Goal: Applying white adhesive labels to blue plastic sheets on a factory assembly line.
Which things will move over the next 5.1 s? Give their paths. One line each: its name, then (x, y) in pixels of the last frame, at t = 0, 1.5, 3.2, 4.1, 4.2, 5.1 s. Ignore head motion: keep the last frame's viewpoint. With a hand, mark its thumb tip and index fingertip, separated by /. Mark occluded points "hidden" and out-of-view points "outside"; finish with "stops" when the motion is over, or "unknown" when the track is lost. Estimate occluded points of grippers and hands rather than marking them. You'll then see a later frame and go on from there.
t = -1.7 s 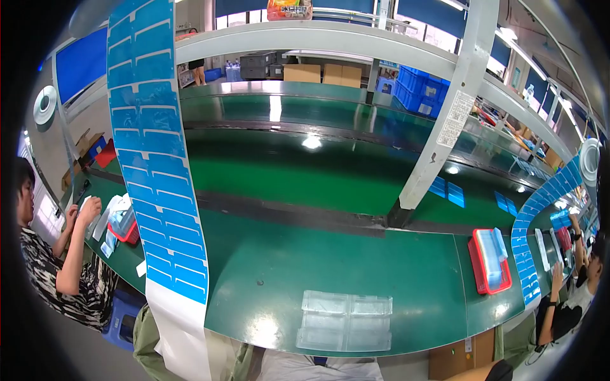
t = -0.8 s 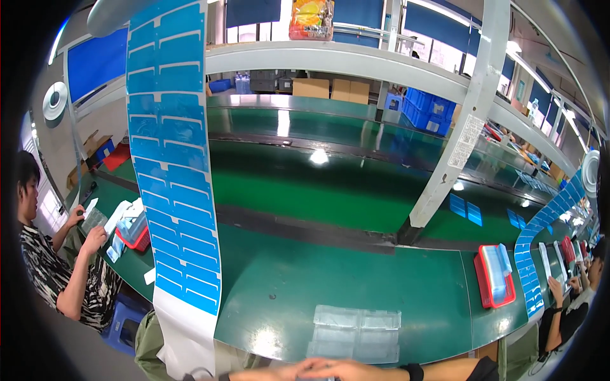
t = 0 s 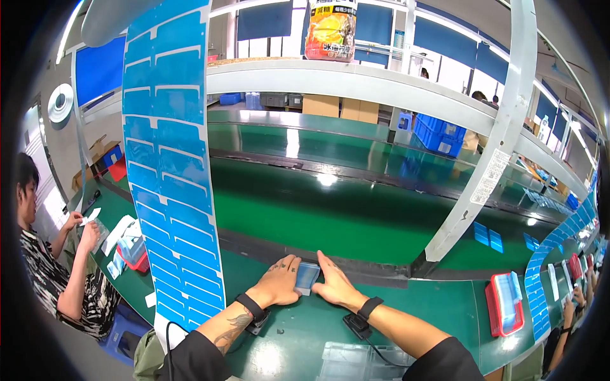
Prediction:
stack of white labels: (306, 277) (301, 276) (290, 283) (287, 287) stops
left hand: (297, 291)/(296, 258) (297, 292)/(302, 255) (296, 306)/(304, 262) (290, 311)/(302, 270) (289, 312)/(302, 271) (288, 314)/(296, 269)
right hand: (313, 288)/(319, 253) (433, 380)/(432, 380) outside stops

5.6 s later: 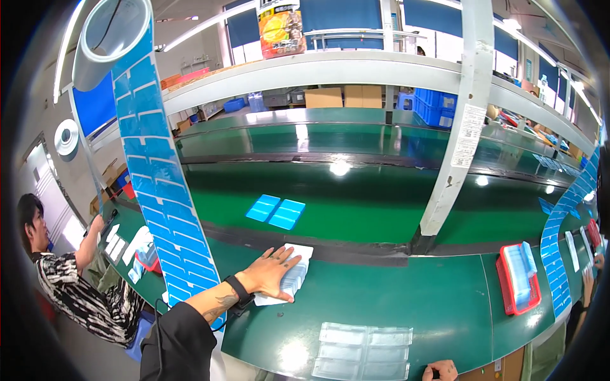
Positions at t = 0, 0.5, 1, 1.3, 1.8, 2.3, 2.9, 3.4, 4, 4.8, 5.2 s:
stack of white labels: (290, 274) (289, 275) (291, 277) (291, 275) (292, 279) (289, 285) stops
small bunch of white labels: hidden hidden hidden hidden (297, 256) (292, 264) (290, 264) (302, 251) (309, 264) (298, 271) (299, 258)
left hand: (292, 301)/(299, 257) (288, 304)/(297, 260) (286, 304)/(291, 260) (285, 303)/(294, 259) (285, 307)/(289, 266) (284, 307)/(288, 269) stops
right hand: (430, 367)/(431, 366) (432, 365)/(433, 363) (433, 365)/(434, 364) (420, 350)/(418, 346) (310, 248)/(316, 245) (297, 266)/(303, 255) (295, 267)/(299, 260) (305, 254)/(304, 250) (305, 260)/(302, 256) (301, 269)/(293, 266) (311, 254)/(302, 248)

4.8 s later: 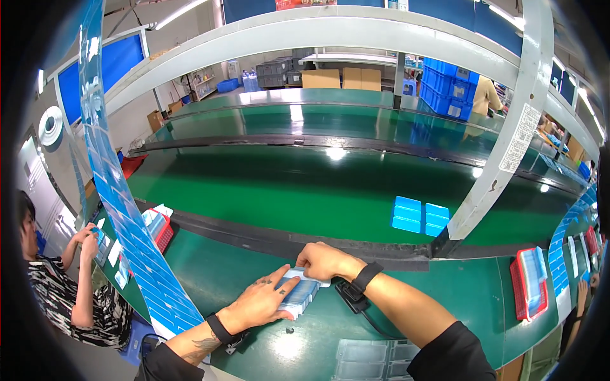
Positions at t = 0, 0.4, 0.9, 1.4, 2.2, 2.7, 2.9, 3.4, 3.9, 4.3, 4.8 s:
small bunch of white labels: (307, 275) (308, 260) (305, 267) (310, 273) (321, 253) (332, 270) (320, 261) (307, 256) (299, 273) hidden hidden
right hand: (311, 274)/(301, 270) (323, 256)/(311, 249) (318, 264)/(307, 256) (324, 269)/(311, 261) (330, 253)/(324, 244) (337, 266)/(330, 260) (325, 259)/(319, 251) (314, 254)/(311, 243) (306, 274)/(294, 268) (293, 262)/(292, 269) (311, 246)/(310, 245)

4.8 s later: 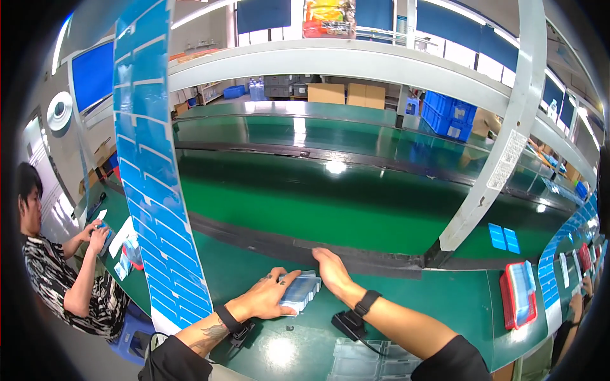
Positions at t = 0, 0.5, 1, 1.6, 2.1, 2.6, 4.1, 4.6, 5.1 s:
stack of white labels: (299, 291) (293, 283) (305, 287) (307, 293) (292, 302) (289, 311) (288, 318) (290, 322) (289, 317)
left hand: (294, 314)/(297, 272) (295, 299)/(302, 264) (301, 300)/(310, 265) (310, 309)/(311, 264) (302, 315)/(304, 273) (315, 287)/(305, 255) (289, 360)/(257, 330) (294, 360)/(262, 331) (291, 346)/(272, 317)
right hand: (313, 251)/(312, 250) (295, 272)/(314, 260) (425, 345)/(416, 344) (443, 379)/(439, 380) (432, 378)/(431, 378) stops

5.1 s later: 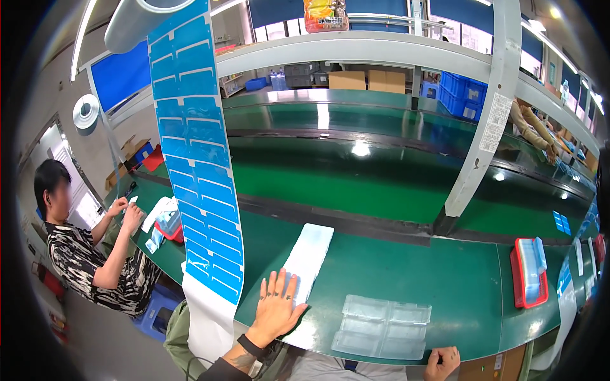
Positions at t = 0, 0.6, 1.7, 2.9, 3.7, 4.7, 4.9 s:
left hand: (306, 307)/(290, 277) (303, 316)/(295, 287) (312, 295)/(307, 265) (292, 341)/(287, 319) (321, 336)/(320, 324) (318, 331)/(309, 317) (320, 332)/(312, 318)
right hand: (436, 351)/(437, 351) (434, 351)/(436, 351) (433, 350)/(434, 351) (435, 356)/(436, 356) (538, 277)/(539, 247) (536, 274)/(536, 255) (536, 275)/(534, 257)

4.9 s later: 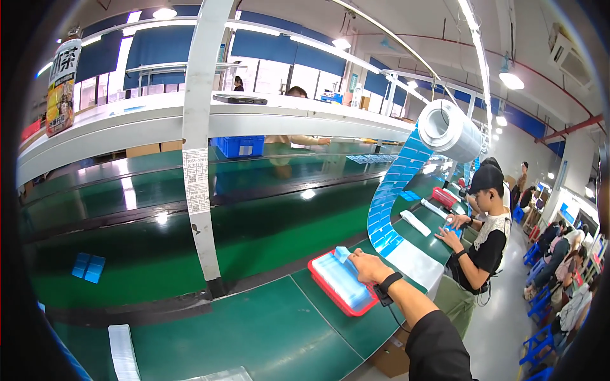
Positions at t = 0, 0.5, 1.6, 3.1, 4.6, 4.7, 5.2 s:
stack of white labels: (354, 266) (354, 265) outside (259, 300) (259, 304) stops
right hand: (362, 272)/(350, 259) (363, 272)/(352, 257) outside (270, 309)/(257, 288) (269, 318)/(250, 285) stops

